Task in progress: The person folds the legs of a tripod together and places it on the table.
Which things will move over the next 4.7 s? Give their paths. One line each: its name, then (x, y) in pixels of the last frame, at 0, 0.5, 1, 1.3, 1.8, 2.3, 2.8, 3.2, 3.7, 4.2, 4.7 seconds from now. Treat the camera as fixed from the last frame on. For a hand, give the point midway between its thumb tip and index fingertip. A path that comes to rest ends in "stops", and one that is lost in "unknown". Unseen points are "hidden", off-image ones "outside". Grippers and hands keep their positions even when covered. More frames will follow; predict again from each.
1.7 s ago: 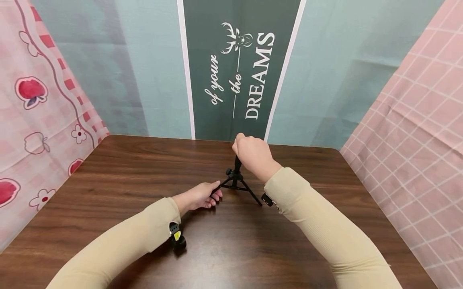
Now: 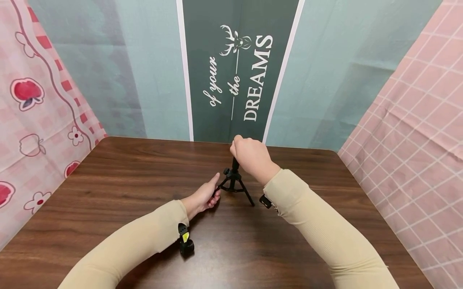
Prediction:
left hand: (221, 184) (224, 186) (226, 190) (226, 190) (229, 187) (229, 188) (228, 191) (229, 191) (230, 189) (232, 181) (231, 192)

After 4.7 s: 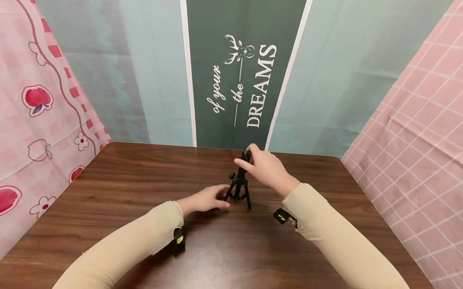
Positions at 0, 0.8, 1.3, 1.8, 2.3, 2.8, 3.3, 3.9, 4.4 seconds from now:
black mini tripod: (239, 179) (240, 179) (239, 179) (240, 180) (240, 179) (238, 172) (235, 170) stops
left hand: (234, 197) (235, 194) (235, 195) (238, 198) (233, 204) (227, 195) (221, 186) (214, 180) (212, 177)
right hand: (246, 160) (249, 201) (246, 202) (247, 201) (243, 161) (246, 156) (252, 156) (255, 159) (257, 162)

